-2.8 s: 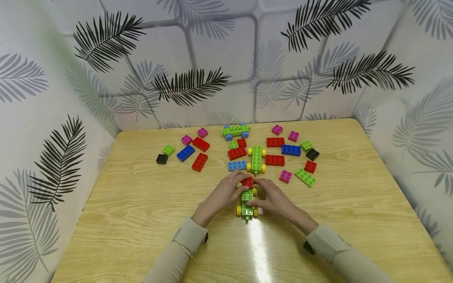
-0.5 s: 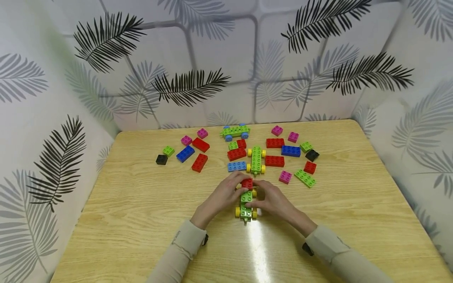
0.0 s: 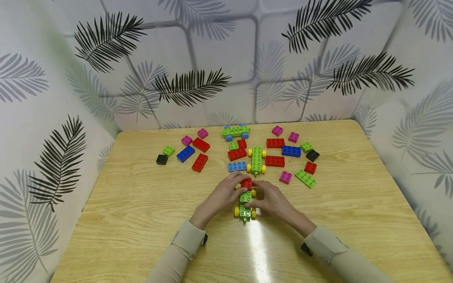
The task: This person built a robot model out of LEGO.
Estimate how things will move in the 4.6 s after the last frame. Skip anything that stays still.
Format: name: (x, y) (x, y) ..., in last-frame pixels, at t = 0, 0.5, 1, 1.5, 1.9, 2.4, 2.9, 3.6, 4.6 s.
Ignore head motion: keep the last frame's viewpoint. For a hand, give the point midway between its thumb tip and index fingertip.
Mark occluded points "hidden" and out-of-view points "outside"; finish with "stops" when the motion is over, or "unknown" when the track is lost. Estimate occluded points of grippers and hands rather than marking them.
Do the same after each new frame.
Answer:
green LEGO car with yellow wheels and stacked bricks: (246, 204) (243, 204) (240, 203) (234, 200) (230, 198) (222, 193) (215, 188) (208, 181) (208, 179)
small red square brick: (246, 183) (244, 183) (240, 182) (234, 179) (227, 178) (218, 173) (212, 169) (206, 162) (205, 161)
left hand: (248, 180) (246, 179) (242, 178) (236, 175) (231, 174) (222, 170) (216, 166) (211, 160) (210, 157)

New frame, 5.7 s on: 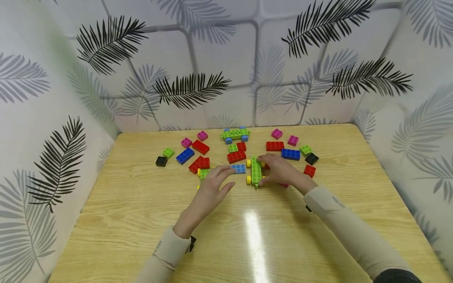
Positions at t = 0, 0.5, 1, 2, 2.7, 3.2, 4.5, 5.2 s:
green LEGO car base with yellow wheels: (256, 171) (259, 178) (260, 184) (260, 192) (261, 197) (261, 197) hidden (261, 200)
left hand: (236, 175) (247, 180) (252, 182) (257, 187) (258, 190) (259, 191) unknown
right hand: (256, 169) (259, 176) (260, 181) (260, 189) unknown

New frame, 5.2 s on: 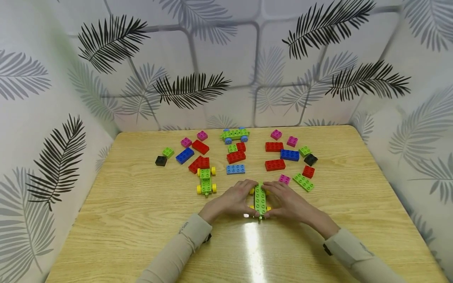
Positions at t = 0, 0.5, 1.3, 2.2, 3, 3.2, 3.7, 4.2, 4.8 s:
small magenta square brick: (285, 180) (284, 180) (284, 181) (284, 180) (264, 192) (264, 193) (262, 192) stops
right hand: (261, 196) (270, 184) (281, 176) (280, 178) (262, 189) (262, 190) (259, 189) stops

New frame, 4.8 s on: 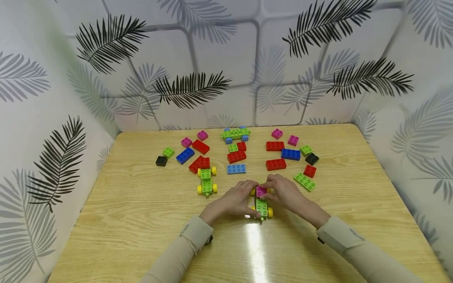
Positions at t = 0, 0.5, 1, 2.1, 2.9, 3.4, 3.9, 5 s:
lime green rectangular LEGO plate: (304, 182) (304, 182) (304, 182) (304, 183) (296, 185) (289, 182) (271, 189) (264, 191)
right hand: (259, 188) (259, 189) (258, 189) (296, 183) (290, 182) (282, 180) (267, 186) (260, 187)

